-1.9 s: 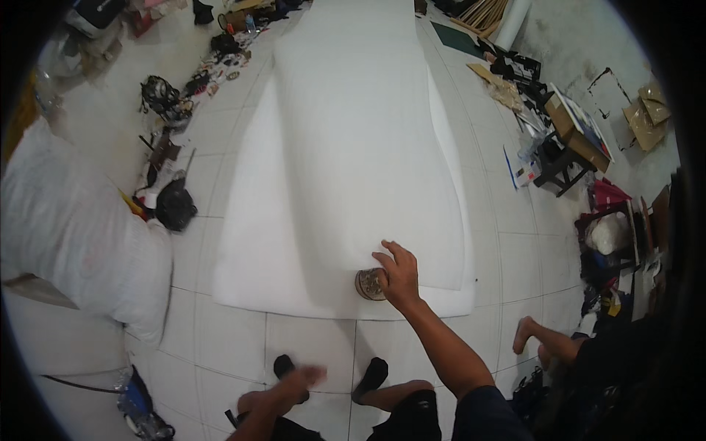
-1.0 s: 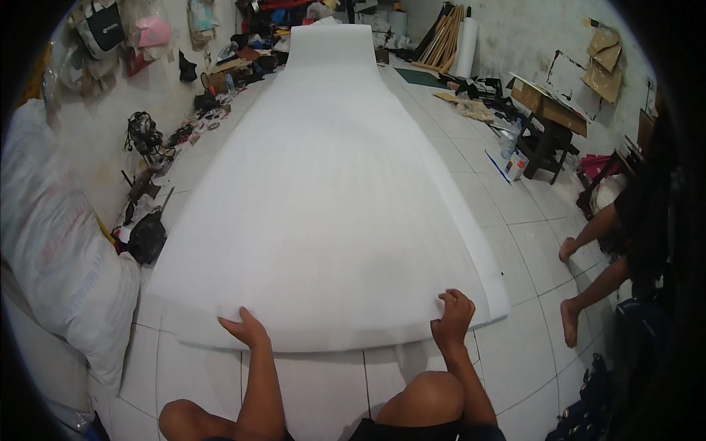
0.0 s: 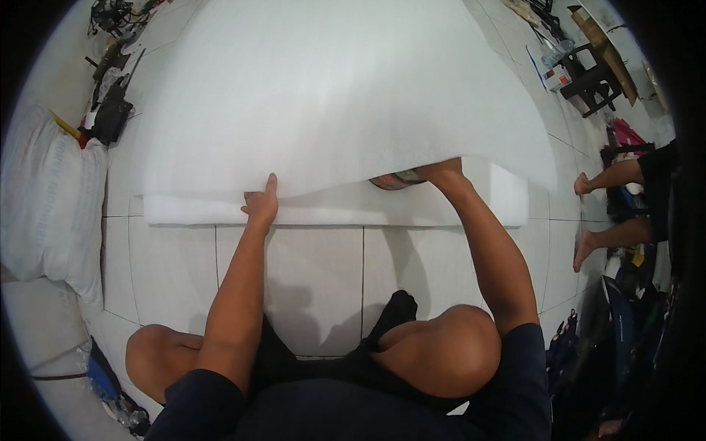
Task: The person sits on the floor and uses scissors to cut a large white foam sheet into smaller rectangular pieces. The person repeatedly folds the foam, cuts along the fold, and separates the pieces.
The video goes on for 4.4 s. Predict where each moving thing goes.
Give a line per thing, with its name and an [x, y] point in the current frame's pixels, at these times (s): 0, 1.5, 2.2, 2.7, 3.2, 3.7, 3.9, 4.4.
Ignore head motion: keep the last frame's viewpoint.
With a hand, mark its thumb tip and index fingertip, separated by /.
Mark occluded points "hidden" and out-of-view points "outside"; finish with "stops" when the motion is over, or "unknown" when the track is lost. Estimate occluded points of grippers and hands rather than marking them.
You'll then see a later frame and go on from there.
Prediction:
round rusty red tin can: [397, 179] [381, 258] [381, 258] [381, 258] [381, 258] [380, 255] [383, 248] [369, 145]
long white foam sheet: [331, 72] [392, 83] [407, 90] [368, 120] [355, 119] [344, 108] [327, 115] [331, 118]
left hand: [276, 176]/[255, 193] [261, 188]/[247, 203] [221, 193]/[227, 193] [232, 202]/[232, 216] [241, 210]/[241, 218] [243, 207]/[242, 215] [241, 212]/[240, 221] [248, 212]/[248, 226]
right hand: [408, 145]/[418, 125] [491, 204]/[502, 209] [515, 200]/[522, 202] [521, 204]/[527, 205] [532, 205]/[542, 203] [379, 267]/[390, 260] [395, 248]/[406, 245] [373, 155]/[387, 152]

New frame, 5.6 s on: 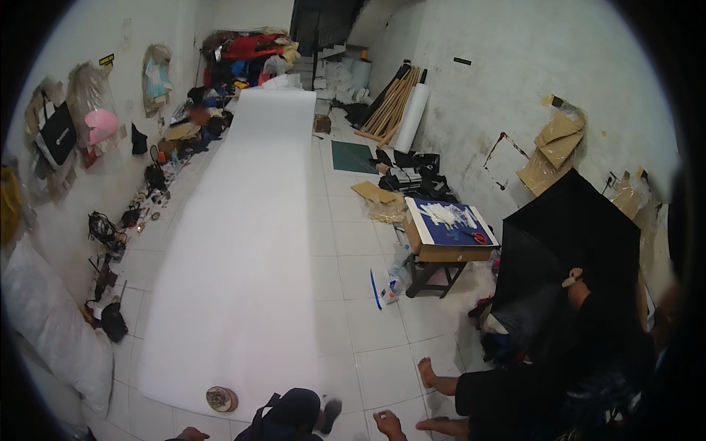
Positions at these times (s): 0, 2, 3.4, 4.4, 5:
long white foam sheet: [248, 265] [248, 265] [248, 265] [295, 131] [282, 151]
left hand: [206, 440]/[202, 436] [313, 167]/[308, 171] [326, 129]/[329, 132] [300, 144]/[298, 147] [297, 153]/[297, 155]
right hand: [372, 415]/[378, 415] [377, 152]/[379, 155] [323, 109]/[323, 111] [299, 106]/[297, 103] [298, 130]/[299, 131]

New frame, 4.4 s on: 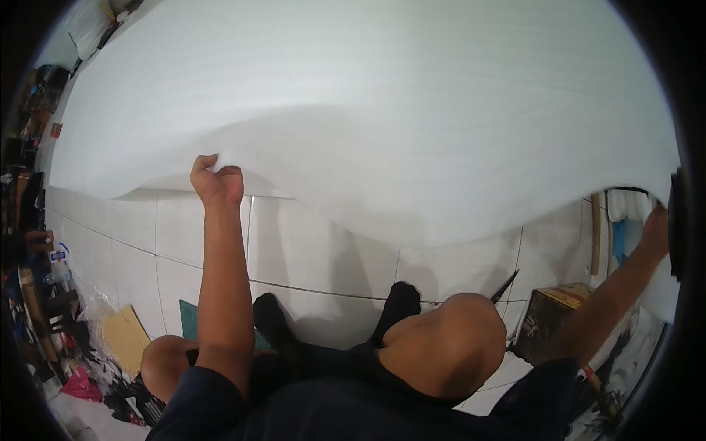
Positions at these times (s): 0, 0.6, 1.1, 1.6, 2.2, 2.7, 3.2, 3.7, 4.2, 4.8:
long white foam sheet: [243, 83] [242, 81] [205, 93] [233, 97] [241, 97] [242, 98] [239, 101] [202, 94] [208, 84] [260, 77]
left hand: [217, 155]/[219, 145] [265, 157]/[263, 156] [284, 161]/[287, 169] [260, 180]/[263, 180] [266, 177]/[272, 186] [260, 170]/[273, 181] [264, 174]/[273, 182] [272, 173]/[274, 189] [278, 171]/[273, 182] [259, 185]/[248, 197]
right hand: [656, 201]/[666, 184] [560, 213]/[557, 218] [456, 189]/[447, 191] [444, 191]/[440, 184] [401, 195]/[411, 181] [408, 205]/[414, 194] [449, 204]/[445, 218] [398, 213]/[394, 190] [409, 216]/[413, 188] [466, 322]/[477, 325]

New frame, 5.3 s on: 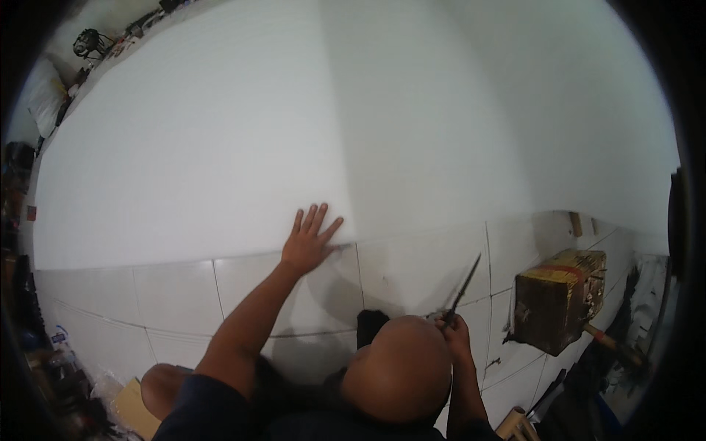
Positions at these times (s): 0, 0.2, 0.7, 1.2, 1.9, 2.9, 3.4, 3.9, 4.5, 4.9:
large black scissors: [459, 295] [412, 276] [389, 264] [367, 267] [358, 224] [349, 146] [340, 122] [335, 68] [331, 45] [317, 14]
left hand: [339, 250]/[342, 219] [335, 249]/[339, 219] [349, 246]/[344, 219] [351, 243]/[349, 232] [343, 244]/[340, 235] [339, 248]/[337, 240] [373, 251]/[362, 214] [369, 253]/[360, 217] [347, 141]/[318, 114] [344, 170]/[317, 149]
right hand: [440, 322]/[442, 317] [400, 319]/[403, 320] [368, 296]/[369, 305] [356, 290]/[362, 296] [350, 247]/[358, 262] [340, 159]/[350, 181] [342, 155]/[348, 179] [326, 77]/[336, 99] [329, 78]/[336, 97] [321, 89]/[332, 106]

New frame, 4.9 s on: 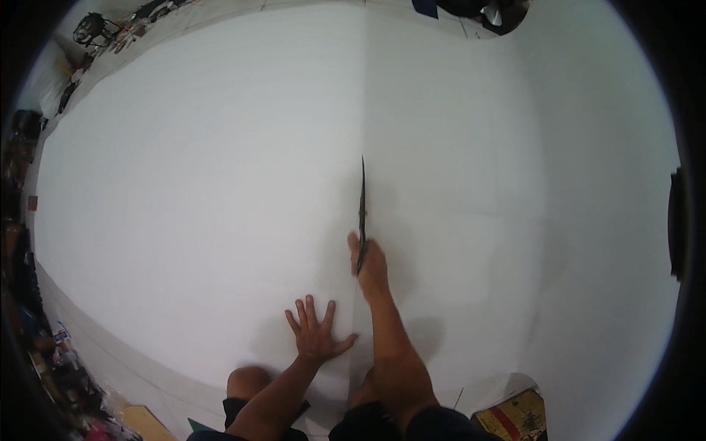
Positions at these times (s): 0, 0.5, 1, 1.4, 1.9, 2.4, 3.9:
large black scissors: [363, 215] [378, 130] [373, 47] [384, 6] [440, 269] [433, 413] hidden
left hand: [355, 335]/[332, 304] [334, 154]/[314, 130] [328, 164]/[308, 140] [332, 166]/[314, 138] [327, 153]/[310, 129] [212, 354]/[208, 348] unknown
right hand: [349, 237]/[358, 255] [369, 138]/[372, 163] [368, 46]/[371, 70] [374, 10]/[381, 27] [414, 297]/[430, 296] [405, 413]/[412, 412] unknown

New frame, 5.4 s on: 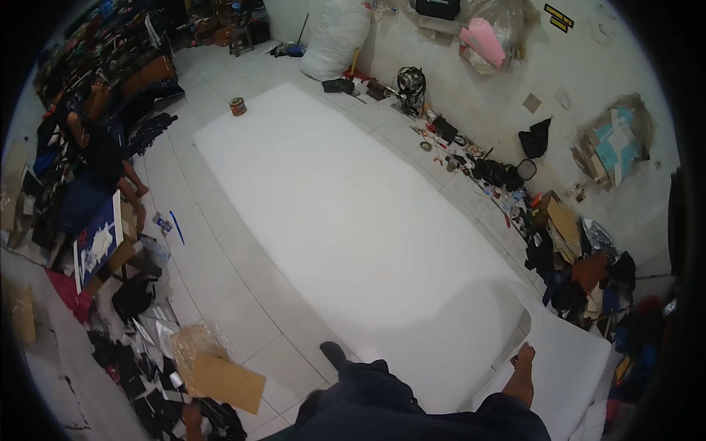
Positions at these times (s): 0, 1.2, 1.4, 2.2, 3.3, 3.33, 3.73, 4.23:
white foam roll with loose end: [557, 375] [372, 157] [318, 128] [265, 66] [251, 98] [251, 98] [250, 99] [265, 111]
left hand: [199, 402]/[199, 404] [147, 184]/[147, 188] [148, 181]/[147, 186] [192, 73]/[192, 75] [259, 84]/[258, 92] [261, 83]/[261, 92] [269, 88]/[273, 89] [267, 99]/[269, 103]
right hand: [524, 343]/[521, 346] [370, 121]/[382, 130] [335, 103]/[345, 112] [262, 75]/[266, 79] [224, 100]/[227, 99] [223, 102]/[226, 101] [223, 111]/[223, 110] [243, 104]/[243, 107]

